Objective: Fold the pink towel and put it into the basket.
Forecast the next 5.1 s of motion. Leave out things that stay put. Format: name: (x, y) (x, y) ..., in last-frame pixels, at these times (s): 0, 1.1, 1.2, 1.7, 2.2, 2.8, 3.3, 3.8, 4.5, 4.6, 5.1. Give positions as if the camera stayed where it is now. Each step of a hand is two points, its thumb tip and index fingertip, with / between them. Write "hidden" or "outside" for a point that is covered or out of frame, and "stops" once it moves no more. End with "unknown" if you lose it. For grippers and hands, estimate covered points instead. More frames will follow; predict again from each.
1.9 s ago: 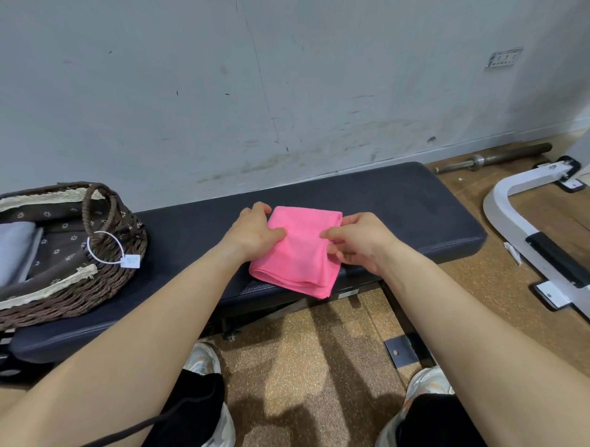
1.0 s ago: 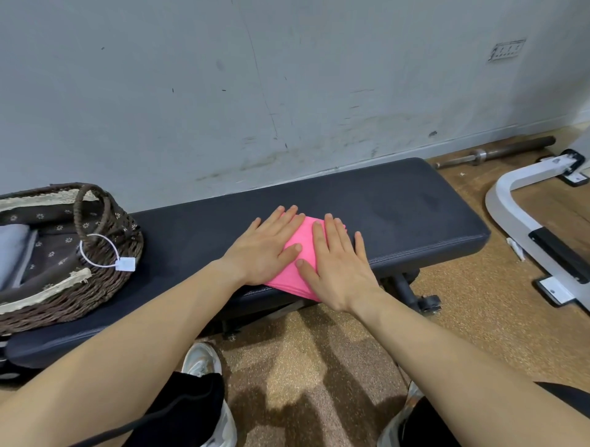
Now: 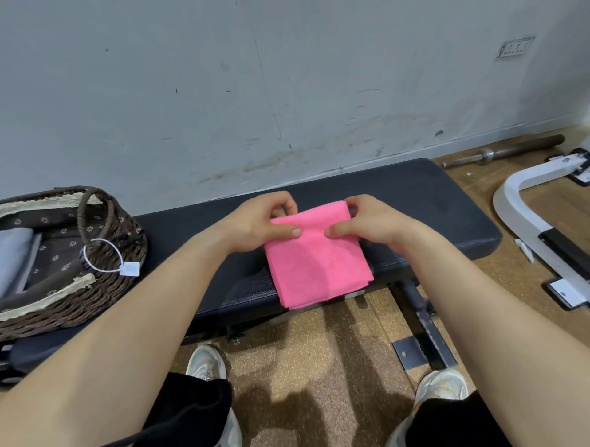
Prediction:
pink towel: (316, 255) (309, 240) (308, 240) (312, 252) (315, 258) (299, 261) (310, 260) (309, 261) (311, 270) (317, 271) (323, 269)
left hand: (302, 234)/(293, 222) (284, 223)/(280, 216) (282, 226)/(279, 217) (281, 259)/(279, 246) (281, 277)/(286, 269) (291, 238)/(285, 250) (295, 224)/(286, 224) (293, 227)/(284, 229) (315, 218)/(307, 215) (317, 220)/(305, 220) (312, 222)/(300, 216)
right hand: (326, 234)/(331, 221) (338, 225)/(340, 214) (339, 225)/(340, 216) (353, 241)/(348, 233) (338, 229)/(354, 246) (305, 259)/(307, 231) (316, 251)/(321, 221) (323, 227)/(325, 213) (323, 226)/(328, 206) (328, 225)/(330, 207) (335, 225)/(338, 210)

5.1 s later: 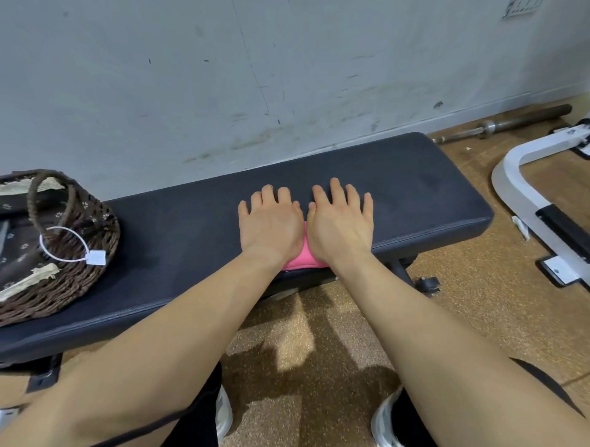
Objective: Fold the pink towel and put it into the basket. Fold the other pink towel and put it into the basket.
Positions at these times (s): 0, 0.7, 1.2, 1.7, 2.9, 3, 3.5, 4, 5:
pink towel: (305, 253) (288, 259) (193, 263) outside outside outside outside hidden hidden
left hand: (292, 204)/(281, 197) (296, 257)/(276, 237) (192, 258)/(175, 245) outside outside outside outside (4, 239)/(6, 193) (304, 141)/(296, 134)
right hand: (316, 206)/(321, 190) (288, 224)/(305, 237) (209, 248)/(221, 218) outside outside/(3, 238) outside/(12, 241) outside (115, 187)/(127, 150) (357, 135)/(362, 123)

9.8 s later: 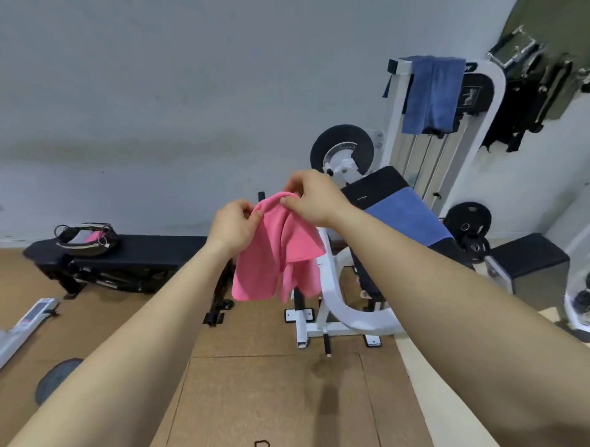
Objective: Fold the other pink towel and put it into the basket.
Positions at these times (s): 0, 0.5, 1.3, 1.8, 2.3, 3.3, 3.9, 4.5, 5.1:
pink towel: (278, 249) (176, 308) (106, 262) (92, 232) (105, 205) (104, 189) (80, 215) (146, 245) (143, 251)
left hand: (259, 209)/(256, 217) (160, 307)/(150, 302) (92, 222)/(90, 224) (80, 205)/(76, 206) (84, 201)/(76, 203) (80, 176)/(78, 177) (80, 199)/(70, 200) (142, 229)/(137, 232) (133, 242)/(138, 238)
right hand: (282, 200)/(283, 199) (152, 251)/(150, 253) (110, 224)/(107, 223) (92, 204)/(93, 204) (108, 183)/(110, 183) (119, 186)/(119, 187) (109, 204)/(104, 204) (168, 230)/(167, 232) (151, 240)/(160, 240)

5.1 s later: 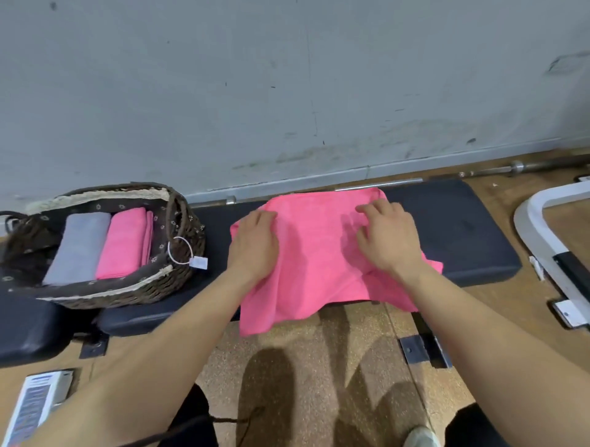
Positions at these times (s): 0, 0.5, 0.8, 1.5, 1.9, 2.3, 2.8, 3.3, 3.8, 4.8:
pink towel: (320, 255) (312, 263) (317, 269) (349, 268) (366, 263) (377, 254) (391, 255) (367, 253) stops
left hand: (270, 231)/(272, 215) (245, 265)/(240, 238) (291, 265)/(276, 237) (420, 240)/(418, 233) (429, 179)/(416, 192) (428, 144)/(415, 165) (455, 173)/(449, 166) (365, 213)/(368, 201) (285, 242)/(269, 221) (337, 238)/(323, 206)
right hand: (360, 223)/(361, 216) (304, 311)/(305, 272) (356, 264)/(355, 244) (430, 235)/(430, 236) (430, 229)/(434, 228) (451, 246)/(455, 240) (510, 250)/(509, 241) (446, 232)/(456, 221) (303, 261)/(308, 237) (389, 236)/(405, 211)

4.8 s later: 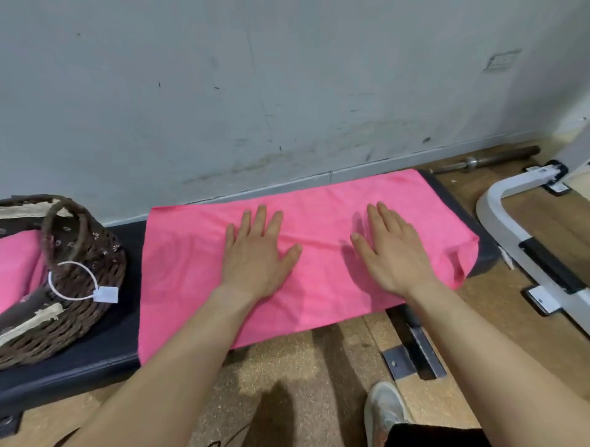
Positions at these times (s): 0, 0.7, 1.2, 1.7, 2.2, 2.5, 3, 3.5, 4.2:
pink towel: (309, 258) (309, 258) (309, 258) (335, 266) (346, 263) (355, 251) (373, 247) (390, 239) (384, 256)
left hand: (297, 243)/(278, 207) (312, 275)/(286, 235) (208, 372)/(199, 299) (154, 339)/(170, 317) (187, 273)/(199, 261) (181, 224)/(182, 209) (240, 192)/(243, 179) (392, 154)/(402, 139) (415, 172)/(410, 178)
right hand: (356, 233)/(372, 205) (347, 257)/(357, 223) (232, 322)/(236, 273) (160, 356)/(167, 317) (232, 309)/(231, 303) (243, 292)/(254, 298) (362, 240)/(361, 246) (508, 256)/(501, 259) (514, 271)/(502, 274)

